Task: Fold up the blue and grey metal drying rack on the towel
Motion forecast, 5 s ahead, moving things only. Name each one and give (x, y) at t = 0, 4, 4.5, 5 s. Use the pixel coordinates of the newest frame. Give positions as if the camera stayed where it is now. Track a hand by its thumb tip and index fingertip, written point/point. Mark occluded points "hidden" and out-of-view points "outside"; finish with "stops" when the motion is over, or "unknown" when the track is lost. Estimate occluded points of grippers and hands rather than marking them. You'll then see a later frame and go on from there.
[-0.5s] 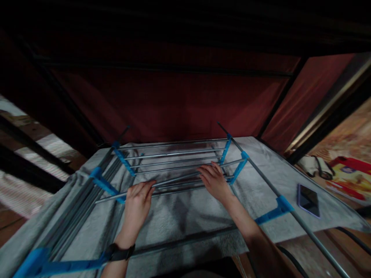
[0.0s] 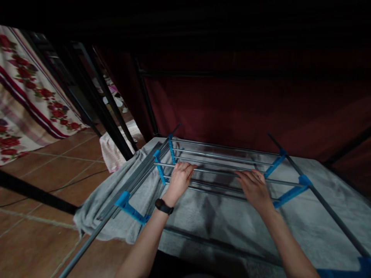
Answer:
right hand: (238, 180)/(234, 174) (178, 163)/(171, 159) (177, 164)/(171, 161) (181, 182)/(174, 176)

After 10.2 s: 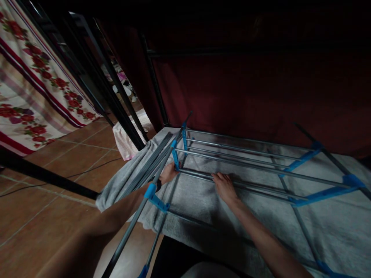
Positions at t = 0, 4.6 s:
right hand: (216, 181)/(211, 176) (234, 239)/(229, 232)

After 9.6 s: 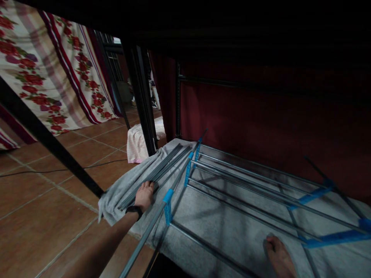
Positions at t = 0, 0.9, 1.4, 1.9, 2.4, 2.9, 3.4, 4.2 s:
grey metal rod: (168, 168) (169, 167) (179, 170) (193, 175) (225, 183) (239, 215) (237, 225) (241, 230)
right hand: (268, 244)/(267, 240) (269, 243)/(266, 240) (270, 243)/(266, 240) (271, 244)/(266, 239) (272, 247)/(265, 240) (271, 260)/(263, 249) (273, 256)/(265, 249) (270, 253)/(263, 242)

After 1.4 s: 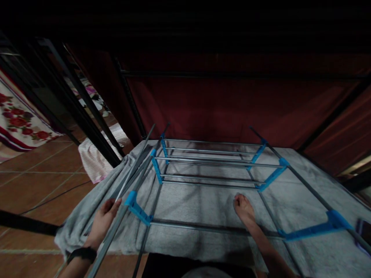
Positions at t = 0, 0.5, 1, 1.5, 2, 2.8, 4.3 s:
grey metal rod: (148, 172) (160, 172) (190, 169) (209, 191) (213, 199) (216, 202) (206, 198)
right hand: (238, 202)/(236, 201) (239, 202)/(235, 200) (240, 204)/(235, 201) (239, 214)/(233, 209) (240, 210)/(235, 208) (238, 209)/(233, 203) (236, 203)/(232, 202)

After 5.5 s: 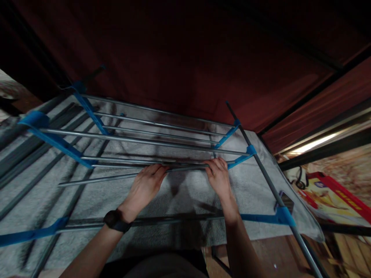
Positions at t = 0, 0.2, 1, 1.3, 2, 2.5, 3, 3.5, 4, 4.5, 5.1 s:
grey metal rod: (162, 171) (163, 170) (162, 168) (162, 167) (168, 170) (171, 169) (171, 165) (170, 164) (174, 162) (173, 162) (170, 162)
left hand: (165, 175)/(169, 169) (168, 173)/(170, 168) (166, 170)/(172, 164) (167, 169)/(172, 164) (166, 171)/(173, 166) (156, 172)/(164, 164) (81, 175)/(75, 175) (54, 155)/(49, 156) (28, 135)/(65, 142) (25, 133)/(65, 143) (20, 133)/(66, 144)
right hand: (208, 167)/(202, 164) (209, 166)/(203, 164) (210, 165)/(205, 163) (211, 165)/(205, 162) (199, 172)/(195, 165) (197, 169)/(195, 163) (198, 168)/(196, 162) (198, 167)/(196, 161) (197, 167)/(195, 161) (197, 166)/(196, 160) (174, 170)/(167, 162)

